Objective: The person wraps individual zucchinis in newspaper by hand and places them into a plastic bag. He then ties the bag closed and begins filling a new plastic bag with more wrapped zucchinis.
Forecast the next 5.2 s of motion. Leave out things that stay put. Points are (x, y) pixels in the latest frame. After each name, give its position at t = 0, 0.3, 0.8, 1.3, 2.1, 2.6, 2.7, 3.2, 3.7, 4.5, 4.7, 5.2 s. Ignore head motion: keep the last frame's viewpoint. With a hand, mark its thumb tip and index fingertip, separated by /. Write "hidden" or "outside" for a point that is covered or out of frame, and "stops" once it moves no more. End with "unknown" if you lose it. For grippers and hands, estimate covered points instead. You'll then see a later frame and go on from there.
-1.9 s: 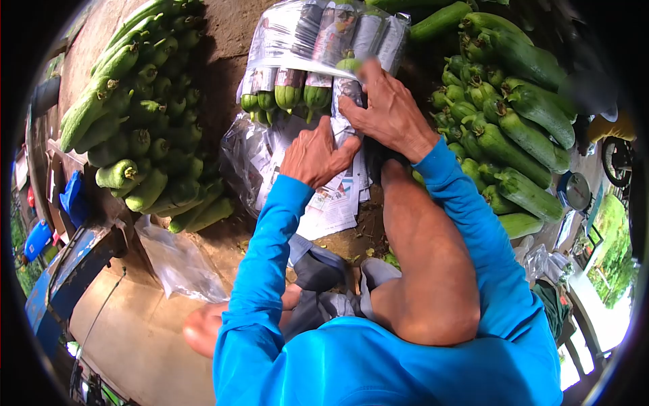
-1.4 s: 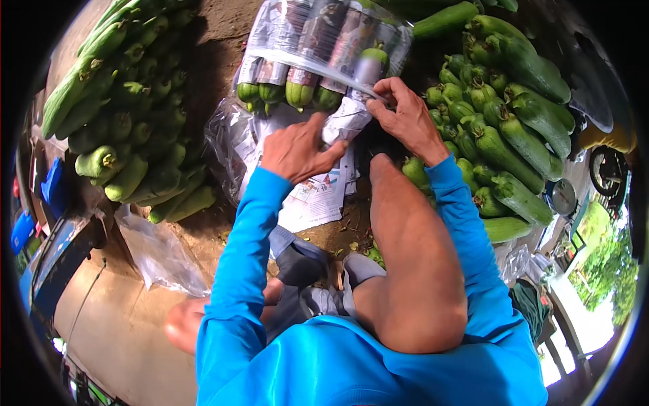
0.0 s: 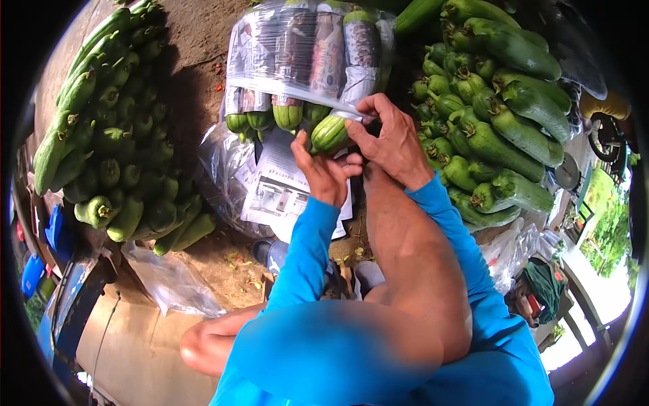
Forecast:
newspaper-wrapped zucchini: (359, 78) (362, 77) (358, 75) (352, 69) (345, 68) (333, 77) (332, 75) (340, 82) (341, 83) hidden hidden hidden
clear plastic bag of wrapped zucchinis: (307, 63) (308, 63) (283, 67) (288, 60) (282, 74) (273, 99) (272, 100) (280, 97) (285, 93) (240, 58) (233, 62) (238, 60)
left hand: (305, 124)/(335, 119) (307, 131)/(340, 125) (323, 147)/(318, 157) (239, 102)/(235, 82) (248, 143)/(235, 145) (259, 180)/(250, 183) (261, 186)/(254, 186) (274, 195)/(265, 184) (250, 183)/(242, 178) (148, 50)/(156, 36) (142, 46)/(150, 38) (157, 48)/(155, 58)
right hand: (350, 122)/(365, 108) (344, 130)/(365, 110) (343, 144)/(357, 119) (342, 120)/(357, 112) (331, 136)/(341, 125) (346, 150)/(360, 135) (348, 150)/(363, 136) (371, 145)/(372, 130) (366, 140)/(376, 139) outside outside outside

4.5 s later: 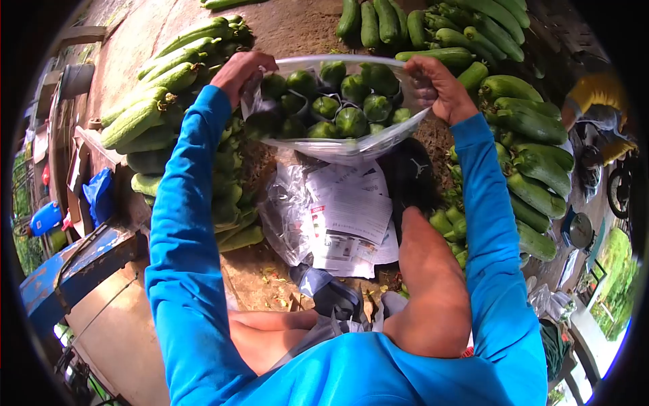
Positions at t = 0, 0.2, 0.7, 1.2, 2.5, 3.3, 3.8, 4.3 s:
clear plastic bag of wrapped zucchinis: (337, 107) (333, 108) (336, 107) (324, 110) (546, 346) (479, 394) (487, 376) (478, 371)
left hand: (258, 71)/(267, 62) (260, 67)/(265, 63) (270, 74)/(261, 80) (242, 109)/(248, 99) unknown
right hand: (408, 56)/(403, 67) (410, 55)/(406, 66) (395, 61)/(393, 72) (380, 84)/(388, 90) unknown

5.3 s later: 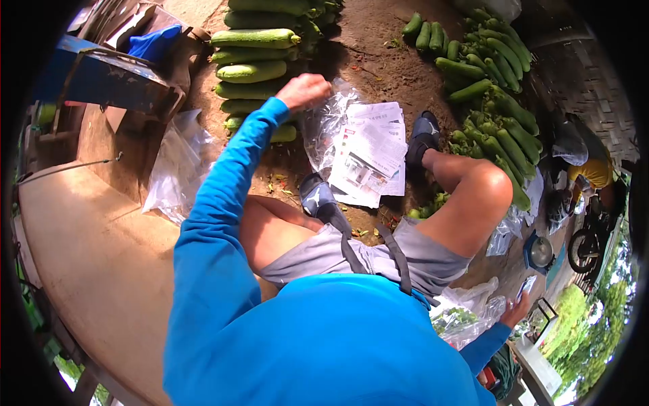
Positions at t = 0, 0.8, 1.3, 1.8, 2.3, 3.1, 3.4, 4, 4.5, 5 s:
empty clear plastic bag: (177, 167) (183, 179) (178, 170) (217, 100) (269, 82) (255, 72) (258, 81) (293, 119) (289, 130) (285, 137)
left hand: (328, 86)/(324, 93) (216, 190)/(198, 187) (171, 165)/(171, 162) (157, 86)/(167, 77) (173, 105)/(197, 100) (163, 47)/(164, 40) (177, 56)/(174, 61) (274, 78)/(267, 65) (267, 93)/(258, 85) (274, 117)/(259, 112)
right hand: (518, 294)/(523, 288) (453, 132)/(456, 130) (403, 114)/(406, 109) (248, 119)/(214, 81) (321, 2)/(322, 35) outside/(358, 3) (380, 2)/(373, 10) (341, 95)/(323, 82) (325, 99)/(324, 99) (306, 112)/(337, 106)

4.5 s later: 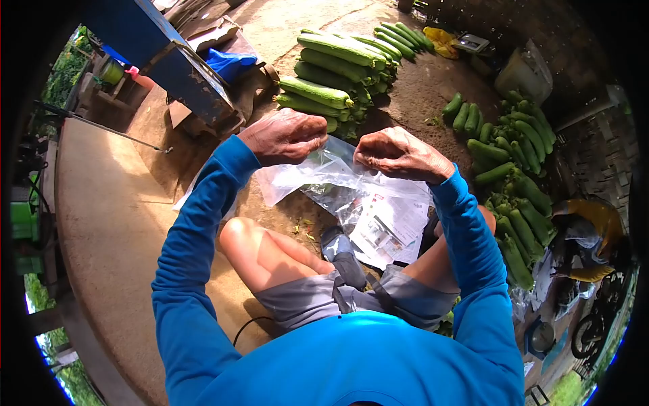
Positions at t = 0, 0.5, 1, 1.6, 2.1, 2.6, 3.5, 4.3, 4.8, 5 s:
empty clear plastic bag: (330, 175) (325, 179) (328, 183) (329, 184) (314, 195) (315, 190) (304, 195) (301, 196) (313, 169) (317, 170)
left hand: (321, 142)/(315, 134) (322, 161)/(311, 154) (315, 169)/(305, 168) (311, 186)/(296, 184) (309, 175)/(300, 172) (290, 187)/(283, 196) (313, 187)/(304, 165) (307, 197)/(303, 189) (272, 150)/(260, 151) (273, 158)/(263, 158)
right hand: (362, 157)/(361, 157) (346, 164)/(369, 165) (353, 171)/(357, 166) (361, 194)/(353, 184) (335, 178)/(359, 173) (368, 171)/(356, 159) (317, 179)/(341, 182) (325, 199)/(331, 188) (343, 161)/(343, 161) (347, 161)/(344, 163)

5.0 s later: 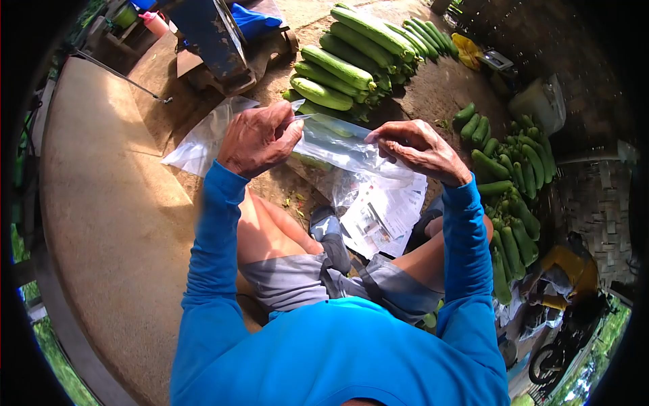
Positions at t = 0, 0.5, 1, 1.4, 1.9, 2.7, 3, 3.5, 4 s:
empty clear plastic bag: (343, 145) (302, 154) (311, 172) (312, 183) (337, 170) (354, 178) (356, 155) (331, 153) (354, 178)
left hand: (296, 122)/(284, 120) (331, 157)/(328, 163) (319, 164)/(322, 176) (339, 216)/(335, 227) (340, 177)/(329, 143) (331, 185)/(318, 178) (303, 168)/(296, 162) (285, 163)/(274, 135) (329, 193)/(306, 135)
right hand: (379, 143)/(372, 144) (342, 157)/(359, 157) (331, 165)/(340, 176) (361, 125)/(354, 134) (344, 130)/(348, 148) (375, 111)/(386, 137) (414, 89)/(424, 122) (371, 117)/(381, 134) (356, 146)/(371, 153)

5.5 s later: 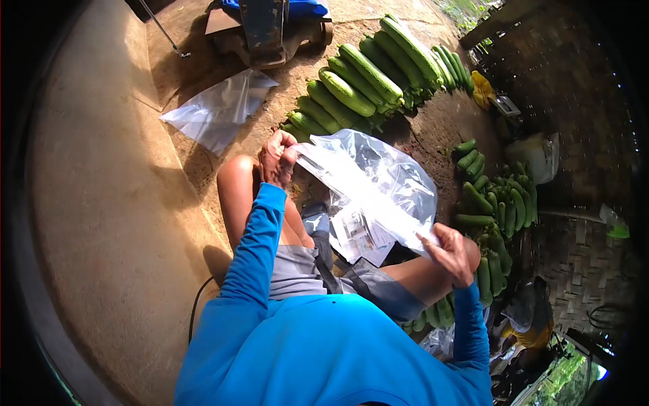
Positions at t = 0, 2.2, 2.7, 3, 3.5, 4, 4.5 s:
empty clear plastic bag: (370, 188) (380, 174) (388, 148) (386, 157) (383, 172) (415, 174) (372, 221)
left hand: (304, 144)/(299, 147) (326, 144)/(332, 133) (335, 153)/(326, 143) unknown
right hand: (430, 240)/(426, 225) (422, 194)/(429, 195) (447, 178)/(450, 180) unknown

